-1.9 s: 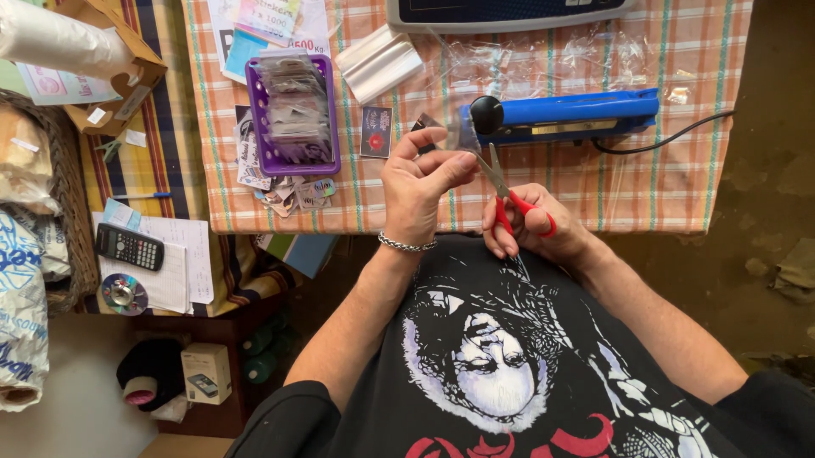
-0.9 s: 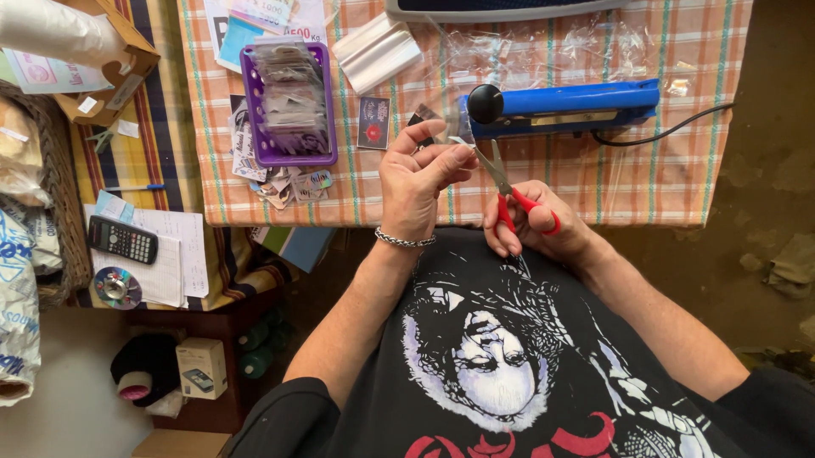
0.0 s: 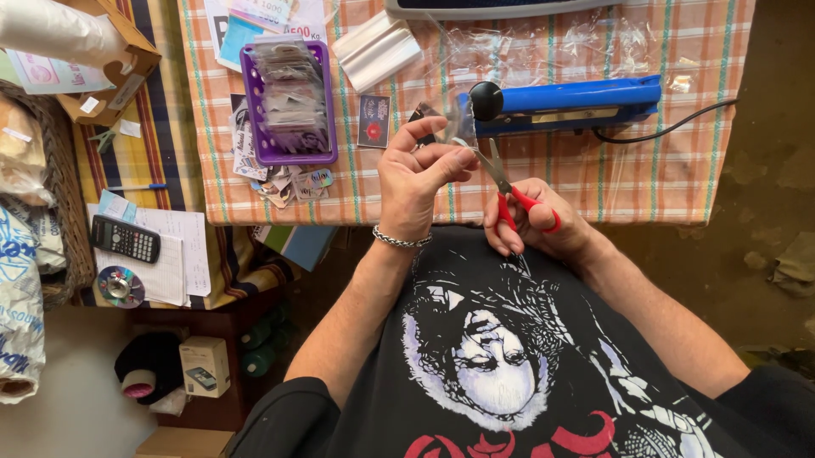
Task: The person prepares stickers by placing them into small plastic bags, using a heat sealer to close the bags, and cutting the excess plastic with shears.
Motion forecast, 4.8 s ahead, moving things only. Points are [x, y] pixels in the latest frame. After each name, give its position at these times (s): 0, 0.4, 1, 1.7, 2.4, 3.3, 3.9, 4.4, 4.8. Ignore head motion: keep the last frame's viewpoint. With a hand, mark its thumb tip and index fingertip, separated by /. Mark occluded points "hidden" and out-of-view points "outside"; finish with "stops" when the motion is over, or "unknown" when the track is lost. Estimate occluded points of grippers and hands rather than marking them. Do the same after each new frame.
red-handled scissors: [507, 190] [509, 184] [518, 171] [521, 175] [537, 163] [538, 171] [577, 136] [534, 194] [490, 206]
small clear plastic bag: [461, 130] [477, 129] [488, 132] [497, 125] [517, 135] [520, 142] [520, 153] [404, 175] [475, 194]
left hand: [468, 153]/[444, 122] [486, 163]/[463, 122] [502, 164]/[481, 127] [504, 178]/[505, 131] [523, 151]/[522, 156] [529, 123]/[533, 125] [520, 141]/[522, 147] [396, 160]/[395, 158] [476, 181]/[476, 182]
right hand: [547, 216]/[487, 224] [550, 208]/[487, 218] [551, 196]/[490, 202] [532, 218]/[498, 207] [546, 198]/[512, 189] [535, 221]/[514, 202] [570, 182]/[537, 166] [539, 215]/[521, 177] [467, 237]/[459, 207]

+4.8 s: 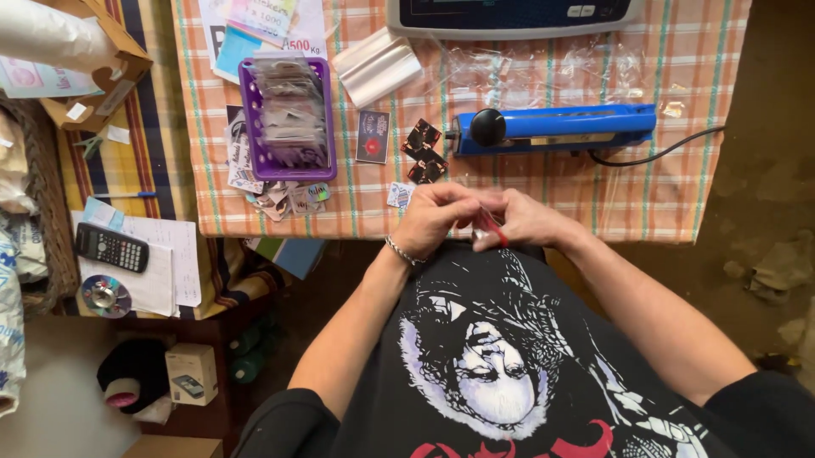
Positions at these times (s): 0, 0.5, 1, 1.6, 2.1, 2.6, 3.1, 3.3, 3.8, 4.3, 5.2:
red-handled scissors: [490, 225] [504, 247] [517, 199] stops
small clear plastic bag: [476, 214] [486, 233] [424, 195] [494, 203] [495, 204] [480, 208] [481, 216] [480, 217] [484, 211] stops
white sticker with black lettering: [402, 196] [402, 196] [402, 196] [416, 198] [407, 209] [492, 198] [500, 203] [497, 208] [503, 200] [512, 188] [514, 193]
left hand: [478, 203]/[478, 203] [494, 216]/[496, 215] [423, 180]/[424, 178] [403, 201]/[405, 179] [394, 210]/[393, 200] [469, 192]/[469, 192] [470, 202]/[469, 203] [468, 206]/[464, 207] [473, 199]/[469, 200] [486, 189]/[479, 189] [492, 198]/[483, 180]
right hand: [467, 255]/[459, 225] [500, 259]/[513, 232] [530, 197]/[533, 181] [504, 208]/[503, 202] [502, 213]/[505, 200] [492, 218]/[493, 204] [492, 218]/[493, 206] [500, 209]/[499, 203] [515, 194]/[511, 188] [500, 204]/[503, 185] [490, 216]/[502, 199]

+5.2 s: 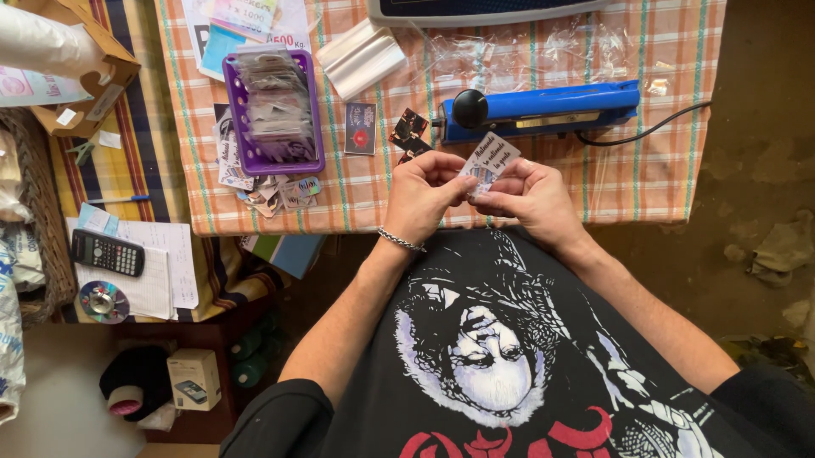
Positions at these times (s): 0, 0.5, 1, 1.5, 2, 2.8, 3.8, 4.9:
red-handled scissors: [505, 177] [505, 177] [505, 177] [505, 177] [505, 177] [505, 177] [512, 183] [482, 192]
small clear plastic bag: [472, 195] [475, 198] [480, 206] [484, 205] [483, 192] [424, 205] hidden hidden
white sticker with black lettering: [488, 163] [486, 173] [484, 192] [487, 191] [491, 171] [394, 161] [400, 172] [436, 154]
left hand: [476, 180]/[466, 164] [478, 192]/[472, 172] [488, 163]/[486, 167] [481, 154]/[477, 179] [483, 189]/[480, 189] [393, 171]/[389, 176] [393, 177]/[391, 178] [461, 160]/[456, 165]
right hand: [474, 197]/[486, 180] [483, 184]/[491, 175] [489, 183]/[490, 186] [494, 172]/[493, 173] [503, 155]/[501, 160] [423, 171]/[419, 167] [532, 194]/[531, 177] [475, 224]/[465, 183]

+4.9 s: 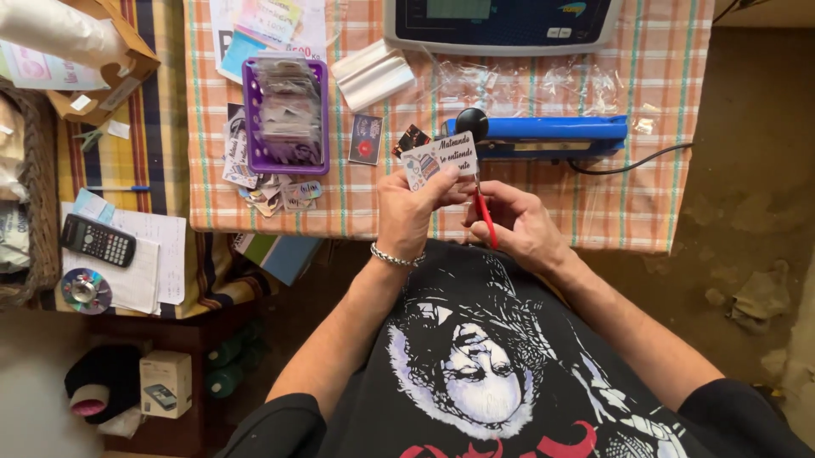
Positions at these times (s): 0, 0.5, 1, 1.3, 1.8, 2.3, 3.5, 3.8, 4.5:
white sticker with black lettering: [441, 160] [438, 167] [437, 163] [437, 159] [436, 156] [437, 157] [439, 190] [432, 174] [445, 173]
left hand: [463, 167]/[458, 173] [462, 174]/[458, 176] [461, 171]/[458, 175] [463, 167]/[461, 168] [461, 164]/[459, 165] [448, 155]/[447, 171] [450, 189]/[445, 198] [441, 179]/[438, 185] [457, 176]/[453, 179]
right hand: [471, 231]/[465, 193] [470, 230]/[462, 199] [467, 228]/[463, 196] [464, 227]/[459, 195] [463, 218]/[460, 193] [463, 219]/[460, 197] [479, 223]/[473, 205] [480, 233]/[467, 205] [471, 233]/[464, 210]

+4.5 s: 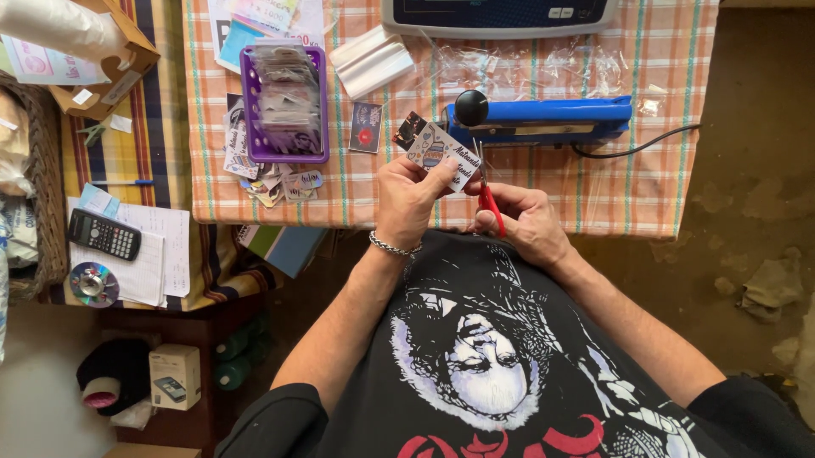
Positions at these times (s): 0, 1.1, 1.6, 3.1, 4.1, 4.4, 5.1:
red-handled scissors: [485, 188] [489, 174] [493, 166] [526, 129] [528, 135] [511, 142] [516, 145]
white sticker with black lettering: [444, 156] [457, 150] [460, 141] [457, 160] [459, 176] [445, 173] [452, 168]
left hand: [456, 160]/[452, 163] [484, 150]/[478, 155] [493, 140]/[485, 150] [478, 167]/[463, 176] [464, 177]/[454, 178] [449, 167]/[443, 169] [456, 175]/[449, 181]
right hand: [471, 217]/[464, 194] [469, 200]/[469, 174] [474, 190]/[473, 168] [485, 155]/[502, 133] [480, 158]/[499, 137] [472, 172]/[488, 151] [477, 172]/[492, 152]

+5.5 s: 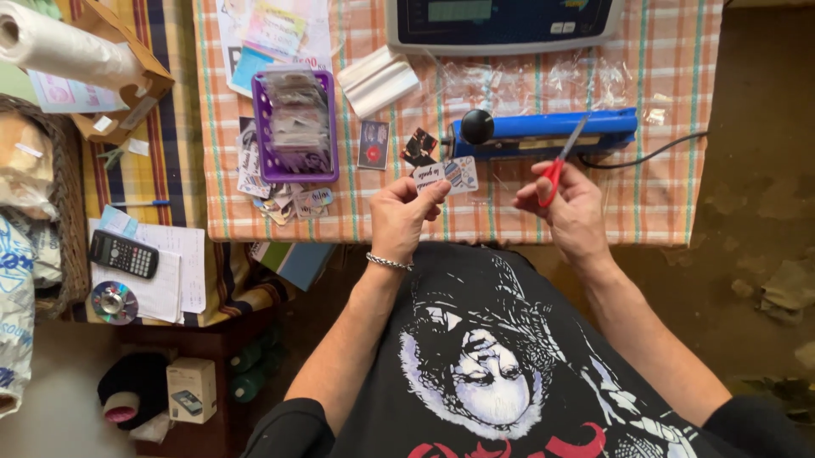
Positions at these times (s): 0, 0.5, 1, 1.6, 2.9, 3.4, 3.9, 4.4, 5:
red-handled scissors: [558, 165] [545, 195] [521, 214] [490, 188] [489, 197] [488, 193] [518, 201] [562, 201] [572, 196]
white sticker with black lettering: [446, 177] [444, 177] [429, 172] [453, 161] [445, 158] [450, 156] [435, 159] [388, 198] [390, 193]
left hand: [447, 183]/[435, 198] [447, 186]/[427, 201] [434, 180]/[419, 178] [470, 169]/[470, 162] [452, 163]/[451, 164] [455, 162]/[454, 164] [437, 163]/[434, 170] [394, 200]/[386, 202] [397, 198]/[398, 201]
right hand: [540, 176]/[535, 168] [535, 217]/[534, 192] [509, 237]/[508, 215] [470, 216]/[468, 193] [474, 227]/[469, 201] [474, 220]/[470, 200] [514, 217]/[498, 195] [556, 202]/[555, 193] [488, 193]/[495, 203]

